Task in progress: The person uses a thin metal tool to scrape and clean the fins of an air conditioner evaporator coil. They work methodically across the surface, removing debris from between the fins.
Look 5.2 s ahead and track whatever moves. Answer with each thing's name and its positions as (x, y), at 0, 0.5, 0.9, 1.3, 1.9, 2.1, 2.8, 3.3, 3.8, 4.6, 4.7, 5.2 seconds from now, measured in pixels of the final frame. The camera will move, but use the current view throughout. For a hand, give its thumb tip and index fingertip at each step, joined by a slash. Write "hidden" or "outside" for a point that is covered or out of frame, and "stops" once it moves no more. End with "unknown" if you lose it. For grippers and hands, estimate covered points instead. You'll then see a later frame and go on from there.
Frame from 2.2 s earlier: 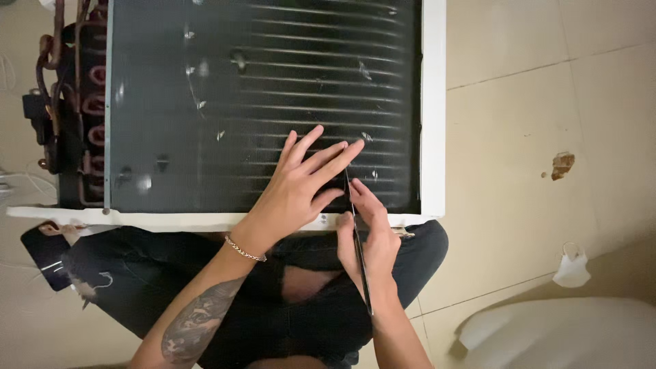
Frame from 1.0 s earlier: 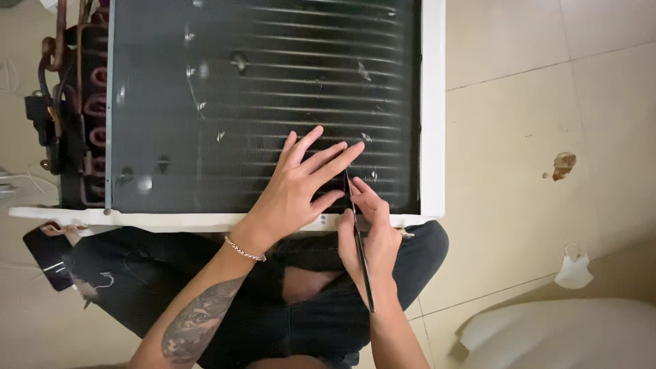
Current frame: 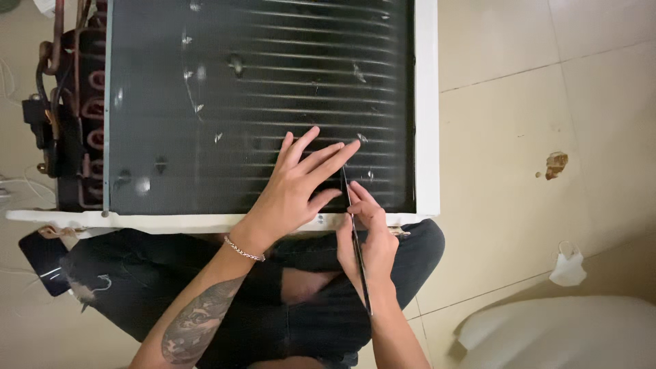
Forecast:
right hand: (347, 213)/(349, 210) (346, 213)/(345, 207) (344, 213)/(343, 207) (345, 206)/(343, 199) (346, 211)/(345, 211) (344, 212)/(346, 210) (348, 212)/(343, 214) (352, 211)/(347, 217) (350, 209)/(343, 196) (349, 209)/(344, 189) (350, 208)/(344, 189) (347, 206)/(343, 197)

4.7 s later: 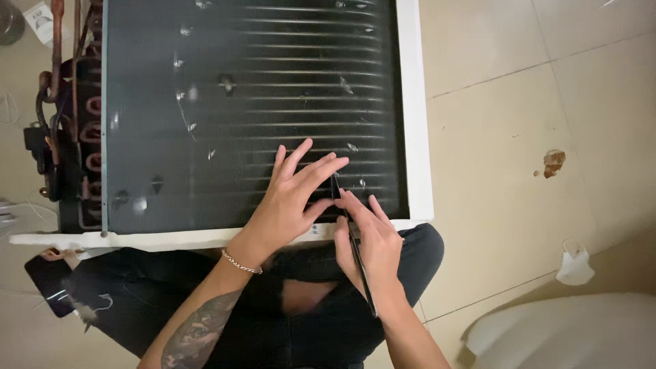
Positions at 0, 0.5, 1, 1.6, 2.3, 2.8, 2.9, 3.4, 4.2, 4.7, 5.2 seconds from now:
thin dark metal tool: (354, 246) (349, 244) (357, 250) (359, 251) (403, 305) outside outside (353, 249) (343, 246) (353, 252) (360, 251)
right hand: (344, 217)/(338, 199) (341, 216)/(337, 206) (343, 216)/(342, 225) (346, 221)/(341, 228) (413, 306)/(364, 280) outside outside (344, 216)/(335, 213) (338, 214)/(329, 211) (343, 222)/(329, 223) (350, 220)/(336, 218)

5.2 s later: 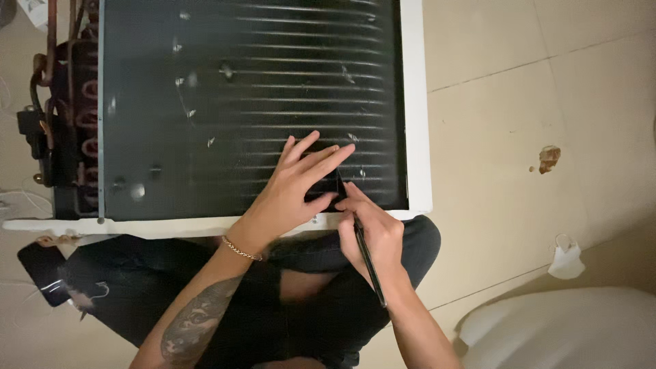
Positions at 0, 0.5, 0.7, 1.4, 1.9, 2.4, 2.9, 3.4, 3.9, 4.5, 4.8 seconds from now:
thin dark metal tool: (361, 240) (345, 238) (343, 232) (359, 241) (344, 237) (356, 242) (357, 239) (352, 238) (347, 237) (363, 241) (361, 240)

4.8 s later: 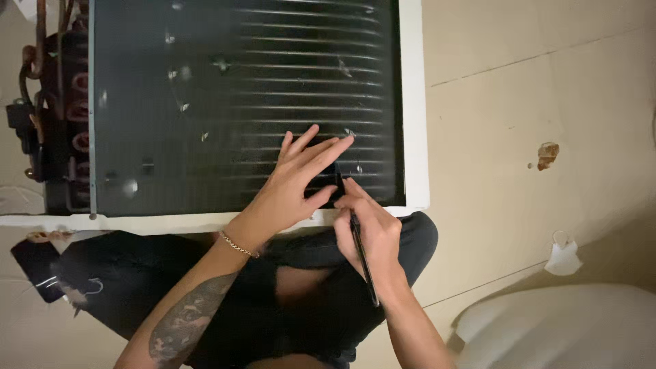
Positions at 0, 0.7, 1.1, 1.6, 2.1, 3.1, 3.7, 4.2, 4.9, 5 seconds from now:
thin dark metal tool: (357, 236) (345, 233) (359, 237) (358, 233) (357, 231) (382, 243) (381, 244) (377, 249) (384, 243) (382, 242)
left hand: (336, 186)/(351, 139) (329, 187)/(354, 146) (334, 186)/(356, 146) (337, 190)/(352, 140) (333, 191)/(351, 141) (352, 202)/(367, 153) (353, 201)/(372, 155) (355, 196)/(378, 161) (358, 202)/(373, 152) (357, 199)/(372, 151)
right hand: (347, 206)/(335, 204) (342, 207)/(330, 207) (347, 211)/(338, 216) (348, 205)/(337, 205) (347, 202)/(337, 203) (372, 217)/(359, 214) (371, 217)/(358, 208) (364, 223)/(356, 217) (373, 213)/(365, 208) (371, 214)/(362, 211)

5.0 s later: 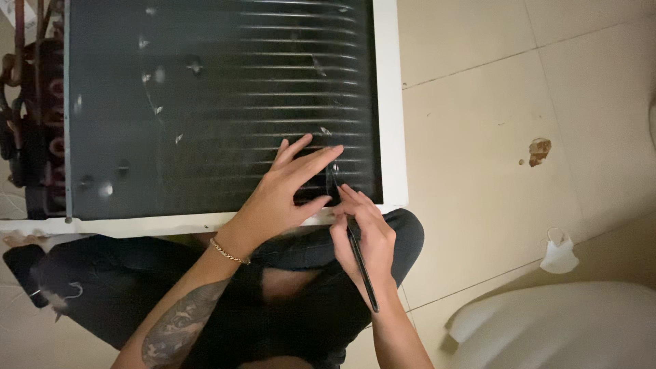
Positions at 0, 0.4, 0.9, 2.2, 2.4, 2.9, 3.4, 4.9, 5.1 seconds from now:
thin dark metal tool: (354, 240) (360, 242) stops
left hand: (329, 197)/(340, 147) (334, 200)/(343, 145) (337, 206)/(349, 153) (336, 197)/(352, 152) stops
right hand: (342, 212)/(333, 209) (349, 214)/(341, 209) (350, 217)/(341, 213) (350, 218)/(343, 215) (352, 219)/(347, 216) (357, 219)/(347, 218) (354, 219)/(346, 216) (357, 215)/(343, 213) (354, 214)/(341, 212)

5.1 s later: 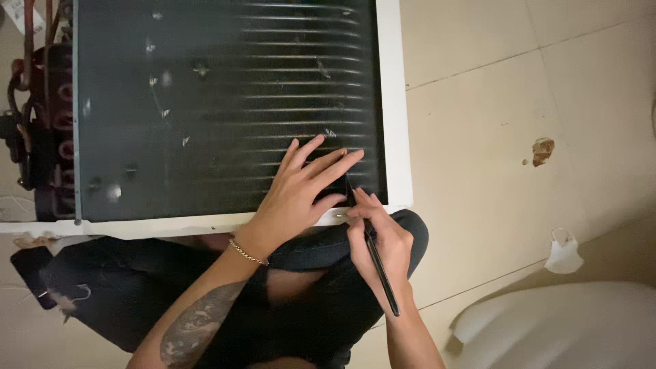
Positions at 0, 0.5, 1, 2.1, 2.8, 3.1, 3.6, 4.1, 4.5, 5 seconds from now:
thin dark metal tool: (371, 244) (370, 244) (355, 240) (371, 241) (364, 240) (355, 240) (360, 244) (362, 250) (363, 244) (365, 243)
left hand: (345, 197)/(361, 153) (345, 198)/(360, 155) (336, 193)/(363, 158) (341, 210)/(346, 158) (340, 203)/(353, 159) (335, 205)/(357, 159) (339, 195)/(362, 160) (334, 191)/(361, 161) (341, 204)/(348, 151) (341, 207)/(349, 158)
right hand: (360, 215)/(348, 213) (358, 216)/(346, 215) (348, 212)/(336, 204) (362, 214)/(348, 211) (356, 215)/(346, 210) (345, 214)/(336, 207) (350, 217)/(343, 225) (352, 219)/(343, 208) (355, 212)/(347, 212) (355, 216)/(346, 213)

